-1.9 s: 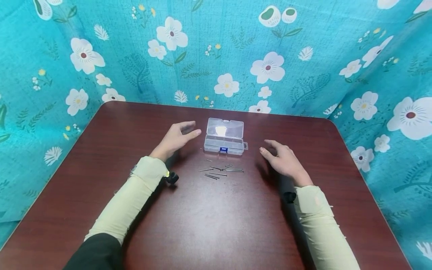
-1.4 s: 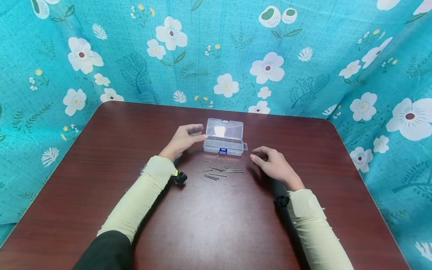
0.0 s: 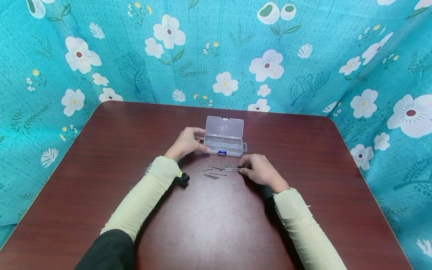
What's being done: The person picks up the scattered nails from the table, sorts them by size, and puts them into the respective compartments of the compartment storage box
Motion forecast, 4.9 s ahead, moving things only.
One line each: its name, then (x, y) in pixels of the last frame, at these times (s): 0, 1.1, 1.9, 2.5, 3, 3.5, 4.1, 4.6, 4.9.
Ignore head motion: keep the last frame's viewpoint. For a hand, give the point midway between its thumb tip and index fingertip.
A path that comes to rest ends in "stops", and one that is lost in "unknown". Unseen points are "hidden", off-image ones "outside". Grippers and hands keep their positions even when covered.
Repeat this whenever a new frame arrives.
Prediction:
long silver nail: (232, 169) (232, 167) (235, 155) (231, 148) (228, 138) (225, 138) (224, 140) stops
right hand: (243, 170) (245, 168) (245, 155) (242, 147) (239, 140) (237, 138) (236, 137) (237, 140) (237, 144)

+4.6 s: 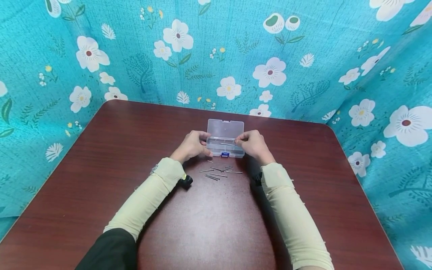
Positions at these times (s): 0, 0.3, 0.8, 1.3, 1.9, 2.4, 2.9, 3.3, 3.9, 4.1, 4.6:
long silver nail: (235, 173) (235, 173) (235, 173) (235, 173) (235, 173) (233, 174) (233, 174) (232, 165) (232, 154) (231, 150) (229, 142)
right hand: (239, 142) (240, 146) (242, 156) (243, 165) (243, 173) (243, 176) (245, 173) (244, 166) (243, 154) (242, 150) (240, 141)

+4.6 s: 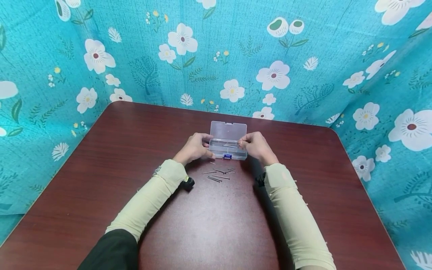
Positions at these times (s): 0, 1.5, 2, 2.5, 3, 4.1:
right hand: (243, 143) (239, 145) (237, 154) (236, 166) (232, 176) (233, 177)

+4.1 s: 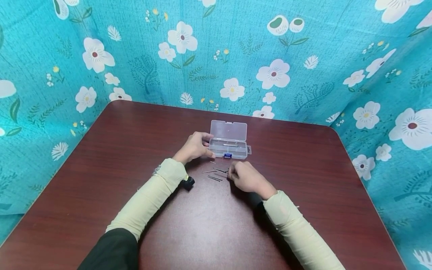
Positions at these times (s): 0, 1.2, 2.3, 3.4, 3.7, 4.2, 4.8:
long silver nail: (221, 176) (228, 152) (228, 141) (228, 146) hidden hidden hidden
right hand: (234, 177) (238, 153) (239, 142) (239, 145) (236, 147) (232, 159) (228, 171)

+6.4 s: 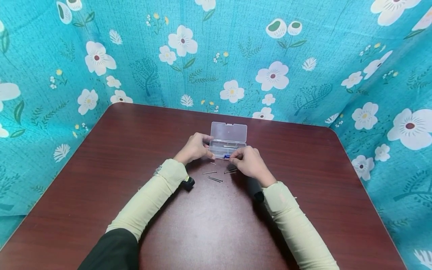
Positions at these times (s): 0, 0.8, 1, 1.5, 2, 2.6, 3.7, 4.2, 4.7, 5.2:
dark metal nail: (226, 159) (235, 149) (235, 148) (232, 148) (233, 147) hidden hidden hidden hidden hidden
right hand: (234, 160) (244, 149) (244, 148) (242, 149) (242, 149) (241, 158) (238, 172) (239, 175) (242, 174) (242, 166)

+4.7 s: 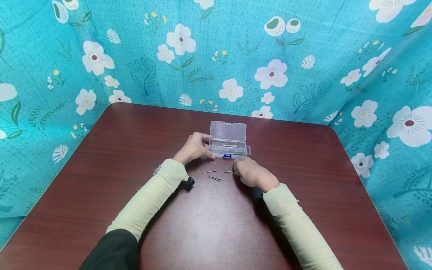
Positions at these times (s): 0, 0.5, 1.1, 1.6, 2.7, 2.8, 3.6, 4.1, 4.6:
dark metal nail: (230, 172) (231, 165) (234, 156) (236, 149) (234, 146) (234, 147) hidden hidden hidden
right hand: (242, 173) (241, 165) (244, 158) (246, 150) (243, 146) (243, 147) (244, 159) (240, 167) (238, 175)

